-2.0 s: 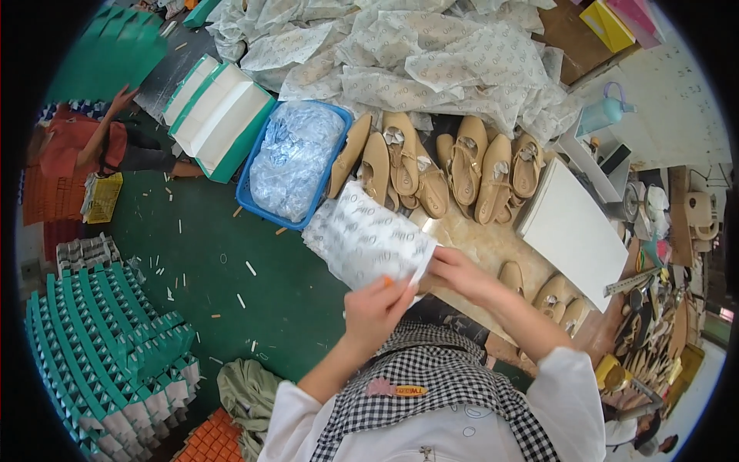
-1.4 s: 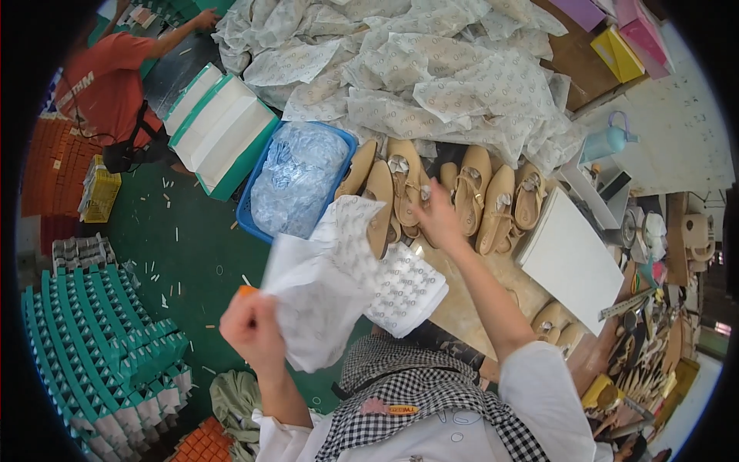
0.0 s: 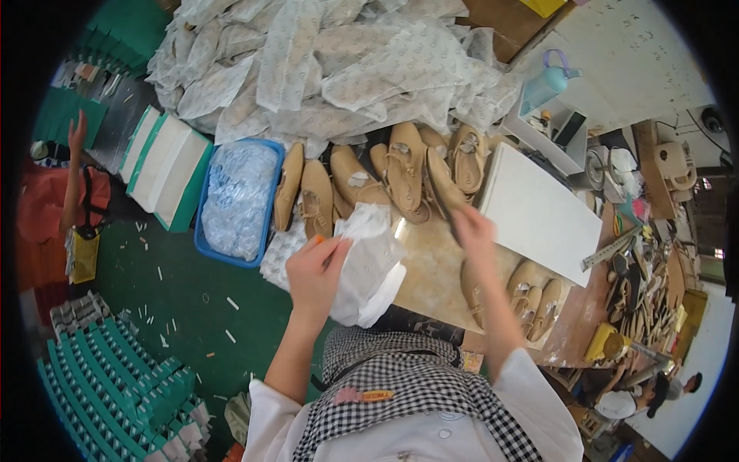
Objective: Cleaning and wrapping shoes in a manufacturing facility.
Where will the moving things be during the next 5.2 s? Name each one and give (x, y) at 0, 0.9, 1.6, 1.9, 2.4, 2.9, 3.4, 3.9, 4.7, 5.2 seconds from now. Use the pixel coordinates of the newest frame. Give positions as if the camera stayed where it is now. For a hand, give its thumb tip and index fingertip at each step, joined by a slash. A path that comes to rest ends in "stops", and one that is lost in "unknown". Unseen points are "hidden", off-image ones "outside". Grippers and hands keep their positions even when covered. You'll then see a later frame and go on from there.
bunch of white printed shoe bags: (364, 268) (325, 261) (364, 259) (263, 285) (359, 270) (358, 274) hidden hidden hidden hidden
bunch of white printed shoe bags: hidden hidden hidden hidden hidden hidden (333, 276) (334, 267) (313, 283) (286, 361)
tan mule shoe: (405, 165) (405, 165) (405, 165) (405, 165) (420, 167) (433, 302) hidden hidden hidden hidden
tan mule shoe: hidden (434, 186) (434, 186) (434, 186) (434, 186) (434, 186) (434, 186) (445, 274) stops
left hand: (345, 243)/(339, 241) (284, 250)/(288, 263) (386, 292)/(387, 284) (223, 289)/(227, 285) (341, 254)/(339, 244) (376, 249)/(372, 250) (346, 304)/(346, 294) (375, 287)/(366, 271) (323, 282)/(328, 278) (262, 359)/(269, 355)
right hand: (455, 215)/(458, 210) (376, 247)/(372, 244) (420, 282)/(406, 267) (252, 280)/(242, 255) (440, 188)/(443, 178) (495, 300)/(479, 279) (388, 248)/(381, 214) (457, 288)/(461, 272) (425, 312)/(421, 294) (277, 347)/(258, 318)

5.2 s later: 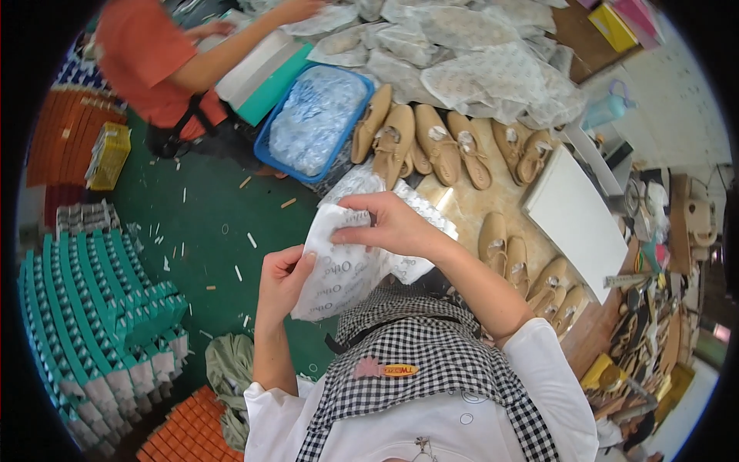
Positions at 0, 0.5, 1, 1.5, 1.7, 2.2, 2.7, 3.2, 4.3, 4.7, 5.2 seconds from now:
bunch of white printed shoe bags: (341, 263) (331, 240) (359, 226) (420, 233) (367, 225) (422, 235) (459, 236) (417, 233) (442, 236) (429, 226) (383, 230)
tan mule shoe: (394, 144) (394, 144) (406, 146) (421, 227) hidden hidden hidden hidden hidden hidden hidden
tan mule shoe: (552, 304) (552, 304) (552, 304) (552, 304) (552, 304) (548, 307) (562, 307) (439, 142) hidden hidden hidden
tan mule shoe: (569, 308) (569, 308) (569, 308) (569, 308) (569, 308) (569, 308) hidden hidden (518, 320) (478, 286) (374, 218)
left hand: (314, 254)/(321, 254) (323, 232)/(330, 235) (345, 219)/(340, 215) (460, 288)/(459, 276) (356, 209)/(351, 220) (411, 210)/(390, 218) (469, 224)/(460, 218) (414, 246)/(404, 250) (448, 217)/(428, 219) (438, 226)/(434, 218) (415, 283)/(405, 283)
right hand: (342, 240)/(330, 207) (350, 242)/(357, 242) (410, 180)/(417, 187) (454, 252)/(443, 242) (466, 142)/(454, 123) (544, 302)/(554, 299) (561, 333)/(562, 328) (444, 202)/(439, 183) (511, 328)/(512, 333) (500, 298)/(503, 281) (408, 257)/(399, 236)

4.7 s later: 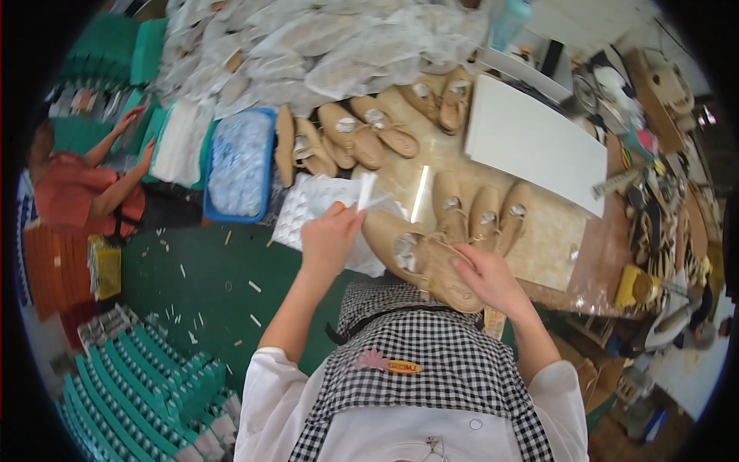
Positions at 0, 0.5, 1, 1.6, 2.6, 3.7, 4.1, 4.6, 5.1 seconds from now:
bunch of white printed shoe bags: (352, 219) (306, 243) (270, 236) (292, 205) (255, 203) (258, 179) (312, 183) (289, 205) (308, 172)
tan mule shoe: (350, 135) (350, 135) (350, 135) (355, 218) hidden hidden hidden hidden hidden
tan mule shoe: (385, 125) (385, 125) (385, 125) (385, 125) (385, 125) (385, 125) (385, 125) (385, 125) (357, 191)
tan mule shoe: (312, 148) (312, 148) (312, 148) (312, 148) (336, 144) hidden hidden hidden hidden
tan mule shoe: (337, 151) (337, 151) (337, 151) (337, 151) (337, 151) (345, 121) (307, 174) hidden hidden
tan mule shoe: (418, 259) (281, 239) hidden hidden hidden hidden hidden hidden hidden
left hand: (359, 216)/(353, 210) (348, 281)/(339, 284) (242, 240)/(245, 251) (321, 214)/(310, 228) (247, 203)/(244, 209) (258, 183)/(253, 186) (338, 220)/(336, 220) (270, 200)/(266, 211) (326, 186)/(320, 188)
right hand: (457, 259)/(456, 240) (340, 258)/(327, 241) (324, 218)/(326, 213) (392, 245)/(383, 242) (363, 136)/(358, 131) (349, 157)/(353, 138) (347, 204)/(339, 197) (380, 166)/(382, 153) (404, 224)/(391, 212)

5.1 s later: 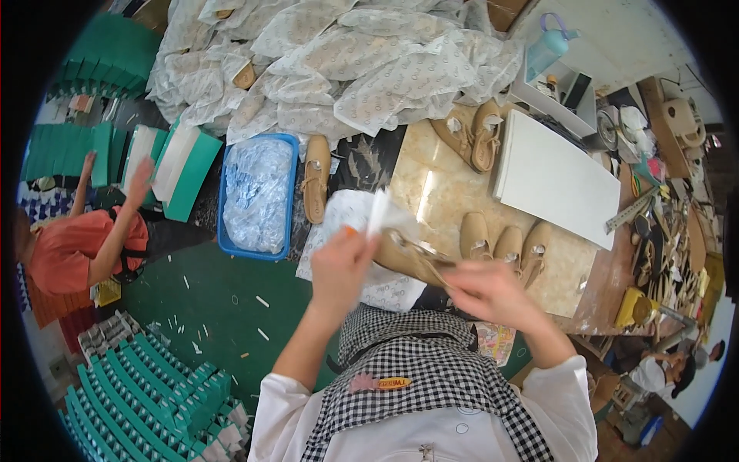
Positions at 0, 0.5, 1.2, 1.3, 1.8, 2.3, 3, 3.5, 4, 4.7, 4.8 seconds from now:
bunch of white printed shoe bags: (356, 229) (336, 235) (415, 255) (422, 250) (361, 255) (405, 259) (281, 288) (288, 274) (325, 269) (363, 267) (394, 267)
tan mule shoe: (315, 178) (315, 178) (315, 178) (315, 178) (315, 178) (315, 178) (315, 178) (348, 182) (327, 211) hidden hidden
tan mule shoe: (508, 247) (508, 247) (508, 247) (508, 247) (508, 247) (504, 286) hidden hidden hidden hidden hidden
tan mule shoe: (535, 253) (535, 253) (497, 296) (472, 308) hidden hidden hidden hidden hidden hidden hidden
left hand: (376, 246)/(369, 246) (325, 230)/(320, 239) (422, 246)/(415, 244) (441, 281)/(433, 281) (344, 252)/(335, 266) (408, 248)/(400, 248) (265, 287)/(265, 296) (280, 267)/(274, 276) (334, 297)/(331, 302) (361, 266)/(352, 276) (407, 278)/(397, 285)
right hand: (456, 290)/(444, 279) (346, 231)/(339, 217) (530, 309)/(528, 292) (485, 308)/(481, 285) (379, 265)/(375, 259) (518, 299)/(515, 288) (302, 286)/(300, 282) (392, 194)/(381, 185) (363, 248)/(357, 233) (437, 286)/(434, 277) (410, 292)/(405, 286)

